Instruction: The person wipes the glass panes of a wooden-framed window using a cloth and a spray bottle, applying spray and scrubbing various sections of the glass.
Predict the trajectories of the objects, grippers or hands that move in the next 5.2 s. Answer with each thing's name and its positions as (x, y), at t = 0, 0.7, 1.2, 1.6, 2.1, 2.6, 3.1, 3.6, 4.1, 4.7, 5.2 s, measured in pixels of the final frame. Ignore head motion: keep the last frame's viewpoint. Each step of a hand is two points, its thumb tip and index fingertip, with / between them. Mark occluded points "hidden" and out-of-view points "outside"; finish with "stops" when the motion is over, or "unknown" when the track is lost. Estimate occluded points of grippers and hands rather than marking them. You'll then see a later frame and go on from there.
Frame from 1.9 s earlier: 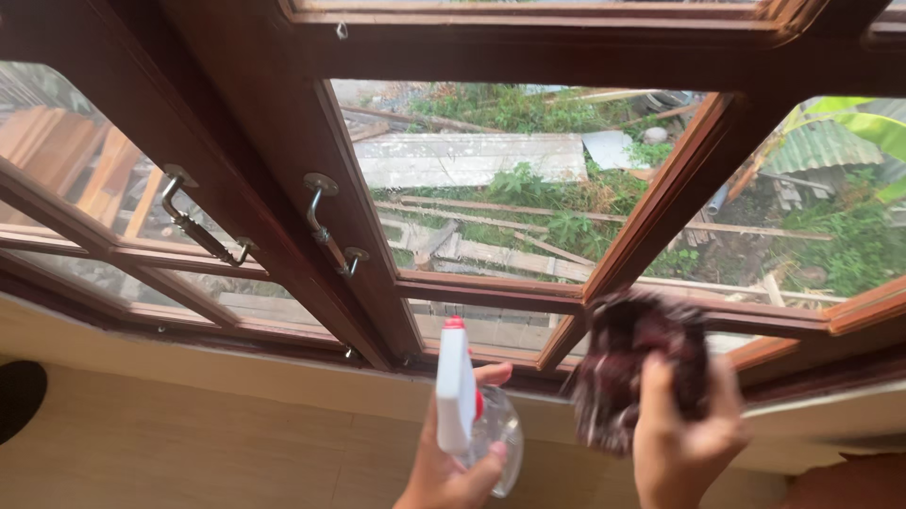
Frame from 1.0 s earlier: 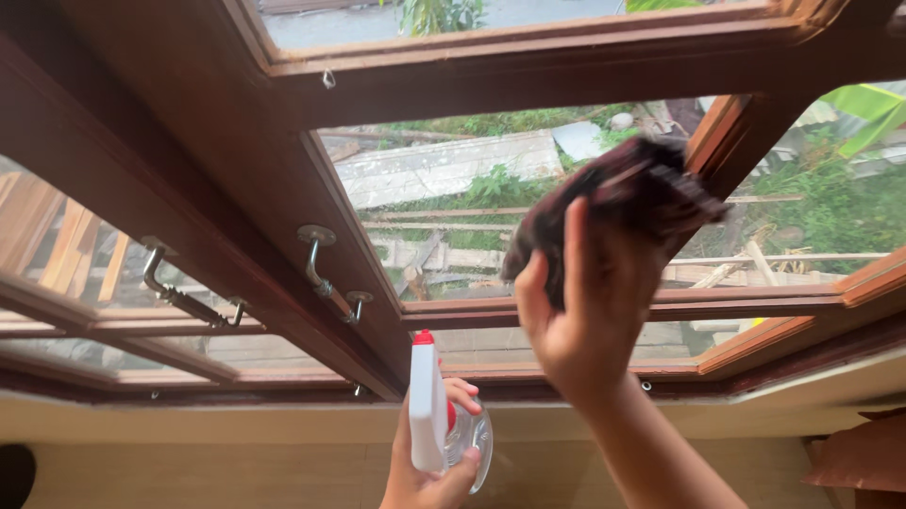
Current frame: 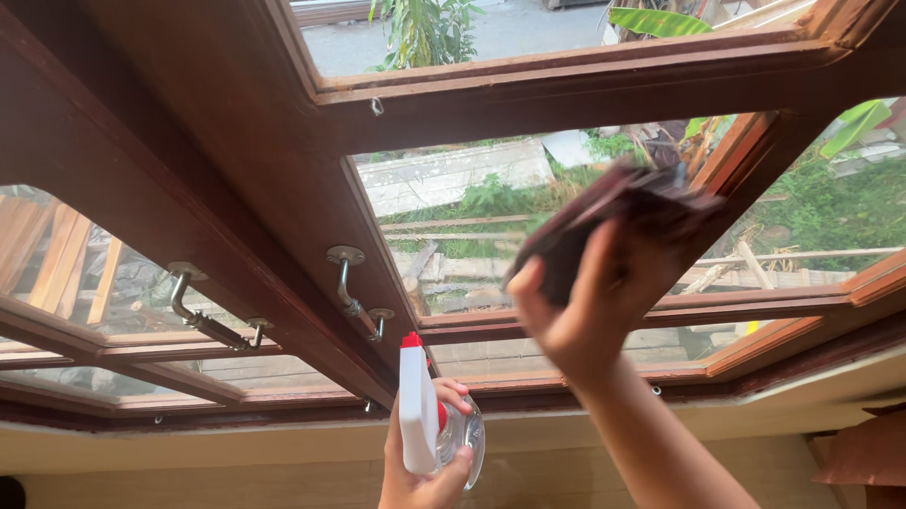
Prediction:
clear spray bottle with white and red sprayer: (432, 418) (433, 417) (433, 418) (428, 419) (420, 424) (411, 428) (406, 428) (410, 426) (403, 428) (418, 431) (432, 421)
dark maroon patterned cloth: (609, 229) (632, 190) (591, 197) (636, 190) (558, 203) (488, 199) (440, 256) (415, 195) (484, 296) (504, 285) (507, 263)
left hand: (462, 451)/(428, 364) (469, 442)/(439, 373) (469, 442)/(436, 372) (467, 439)/(422, 363) (459, 446)/(413, 369) (451, 445)/(401, 373) (447, 447)/(394, 371) (453, 442)/(403, 371) (444, 446)/(403, 383) (459, 449)/(412, 378) (469, 446)/(443, 383)
right hand: (537, 261)/(604, 215) (540, 236)/(590, 177) (518, 257)/(577, 194) (560, 233)/(603, 173) (494, 252)/(510, 198) (434, 254)/(434, 199) (416, 298)/(396, 252) (395, 254)/(364, 193) (468, 332)/(451, 300) (471, 312)/(466, 274) (475, 297)/(470, 260)

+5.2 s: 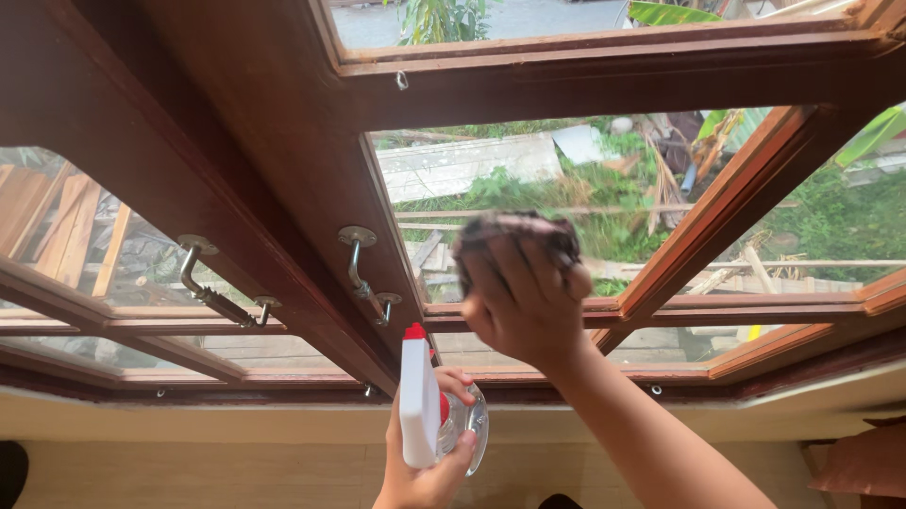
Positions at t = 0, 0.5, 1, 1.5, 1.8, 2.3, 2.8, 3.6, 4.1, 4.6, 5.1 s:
clear spray bottle with white and red sprayer: (433, 409) (419, 408) (403, 406) (403, 411) (398, 414) (394, 415) (398, 422) (399, 421) (402, 425) (424, 416) (426, 413)
dark maroon patterned cloth: (518, 254) (444, 227) (650, 177) (561, 261) (453, 239) (617, 241) (434, 179) (547, 320) (575, 326) (565, 291) (544, 273)
left hand: (469, 436)/(446, 371) (459, 430)/(424, 360) (446, 424)/(403, 361) (449, 430)/(400, 368) (445, 434)/(387, 358) (444, 434)/(380, 361) (447, 433)/(378, 363) (446, 437)/(401, 379) (443, 447)/(403, 386) (462, 439)/(431, 380) (465, 439)/(441, 382)
right hand: (484, 288)/(481, 249) (414, 275)/(399, 230) (570, 221)/(630, 157) (509, 286)/(515, 246) (435, 282)/(413, 247) (560, 274)/(592, 225) (417, 241)/(381, 176) (514, 353)/(512, 329) (539, 346)/(543, 312) (527, 321)/(526, 291) (505, 291)/(495, 252)

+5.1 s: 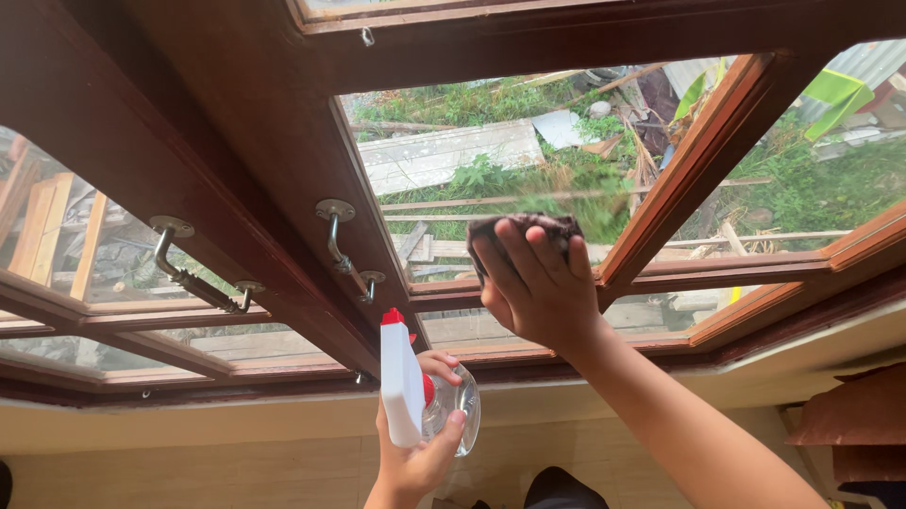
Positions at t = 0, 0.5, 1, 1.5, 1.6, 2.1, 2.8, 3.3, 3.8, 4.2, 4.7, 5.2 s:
clear spray bottle with white and red sprayer: (418, 390) (431, 387) (418, 397) (408, 407) (409, 408) (409, 408) (397, 406) (414, 405) (419, 397) (421, 395) (415, 396) (387, 402)
dark maroon patterned cloth: (524, 246) (536, 233) (492, 232) (458, 224) (474, 248) (458, 165) (466, 302) (554, 298) (625, 230) (561, 253) (483, 221) (471, 169)
left hand: (457, 413)/(430, 359) (468, 411)/(435, 347) (458, 415)/(425, 362) (450, 424)/(405, 361) (451, 426)/(403, 360) (453, 425)/(401, 354) (438, 425)/(412, 379) (453, 426)/(412, 365) (457, 420)/(425, 363) (460, 415)/(422, 354) (458, 418)/(408, 345) (432, 419)/(371, 350)
right hand: (487, 267)/(475, 228) (487, 254)/(500, 198) (455, 263)/(450, 217) (426, 254)/(419, 193) (438, 272)/(424, 220) (415, 215)/(406, 145) (441, 331)/(417, 299) (530, 318)/(519, 288) (611, 252)/(629, 214) (517, 266)/(545, 218) (442, 246)/(446, 189) (437, 199)/(434, 128)

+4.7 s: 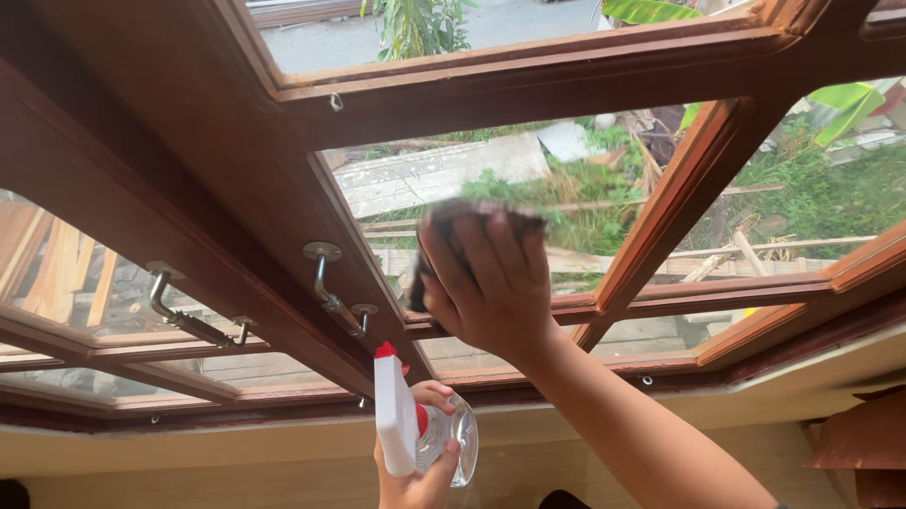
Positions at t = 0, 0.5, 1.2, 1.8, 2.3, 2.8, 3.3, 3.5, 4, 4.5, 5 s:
clear spray bottle with white and red sprayer: (412, 420) (384, 426) (380, 428) (387, 437) (393, 434) (406, 430) (411, 430) (412, 428) (418, 430) (416, 429) (425, 427)
dark maroon patterned cloth: (473, 247) (458, 198) (589, 183) (412, 205) (444, 323) (577, 331) (569, 291) (557, 330) (550, 294) (514, 331) (475, 290)
left hand: (455, 441)/(405, 369) (429, 442)/(369, 374) (426, 446)/(381, 389) (431, 451)/(367, 384) (440, 452)/(379, 388) (449, 450)/(396, 381) (455, 450)/(410, 389) (453, 453)/(408, 381) (457, 456)/(415, 382) (454, 453)/(425, 399) (462, 451)/(434, 396)
right hand: (434, 272)/(435, 218) (426, 228)/(420, 161) (547, 202)/(592, 126) (382, 248)/(355, 189) (434, 349)/(409, 318) (572, 337)/(559, 312) (551, 294)/(554, 261) (552, 335)/(547, 304) (544, 309)/(538, 281) (509, 351)/(482, 317) (455, 310)/(433, 278)

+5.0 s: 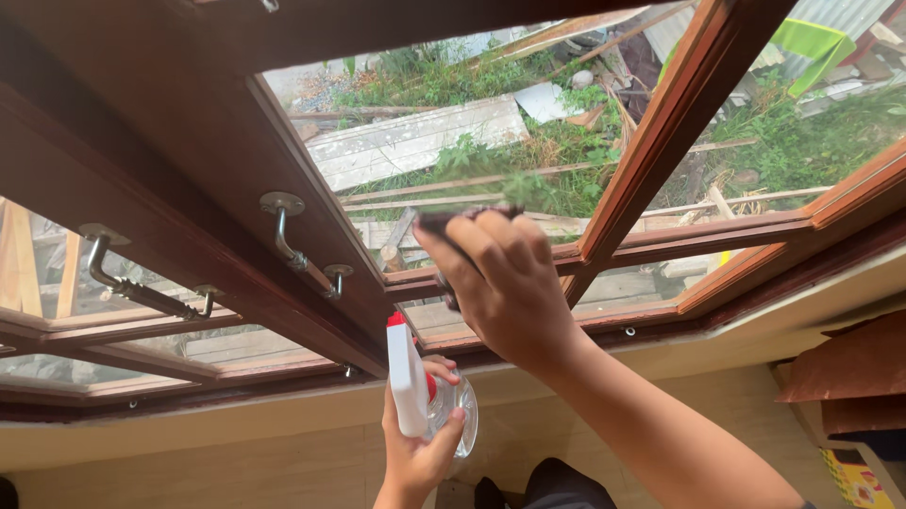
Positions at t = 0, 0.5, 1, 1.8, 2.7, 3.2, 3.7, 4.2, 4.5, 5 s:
clear spray bottle with white and red sprayer: (422, 387) (432, 389) (440, 388) (431, 396) (427, 403) (413, 401) (404, 396) stops
dark maroon patterned cloth: (467, 243) (554, 305) (563, 256) (616, 173) (591, 228) (519, 243) (469, 239) (416, 223) (495, 248) (388, 204)
left hand: (461, 409)/(430, 358) (468, 411)/(428, 344) (475, 414)/(434, 344) (466, 420)/(426, 350) (464, 425)/(421, 356) (449, 421)/(406, 358) (437, 418)/(394, 351) (437, 412)/(392, 347) stops
right hand: (447, 265)/(423, 231) (546, 293)/(525, 252) (568, 256)/(553, 216) (585, 184)/(592, 131) (584, 237)/(608, 195) (475, 255)/(491, 207) (434, 256)/(426, 213) (390, 242)/(366, 204) (476, 260)/(458, 240) (371, 227)/(337, 187)

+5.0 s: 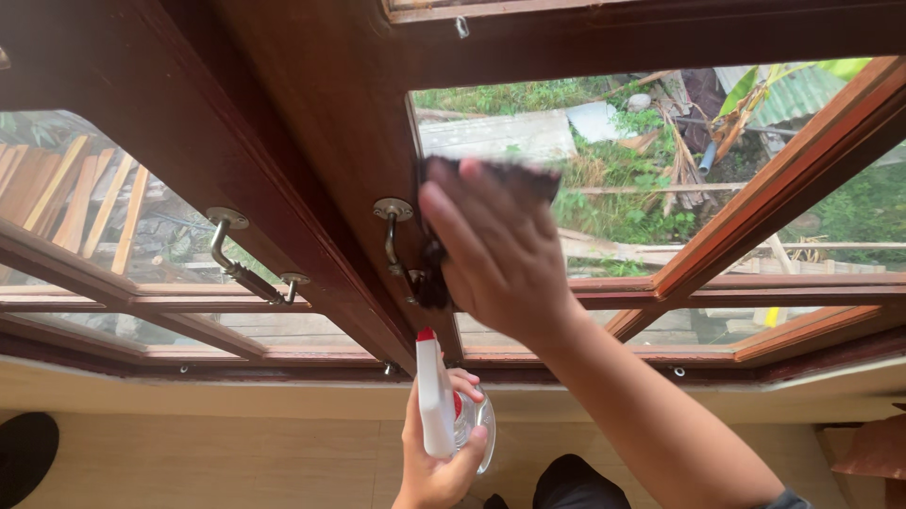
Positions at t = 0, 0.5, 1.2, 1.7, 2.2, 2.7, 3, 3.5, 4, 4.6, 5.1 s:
clear spray bottle with white and red sprayer: (447, 406) (440, 402) (453, 411) (465, 408) (482, 407) (481, 407) (478, 405) (477, 406) (471, 403) (469, 410) (483, 410)
dark maroon patterned cloth: (478, 215) (500, 305) (631, 263) (605, 288) (608, 261) (622, 276) (688, 208) (610, 281) (621, 260) (555, 236) (660, 197)
left hand: (481, 429)/(437, 355) (472, 428)/(435, 361) (483, 438)/(449, 368) (495, 435)/(460, 364) (513, 437)/(479, 359) (512, 434)/(482, 363) (509, 436)/(475, 361) (509, 436)/(474, 360) (501, 432)/(467, 361) (502, 437)/(463, 365) (519, 438)/(478, 370)
right hand: (454, 234)/(435, 193) (493, 330)/(468, 299) (622, 285)/(629, 251) (590, 293)/(581, 252) (567, 268)/(583, 221) (594, 272)/(641, 225) (661, 210)/(750, 164) (589, 278)/(663, 245) (600, 257)/(683, 217) (517, 250)/(543, 188) (612, 214)/(676, 152)

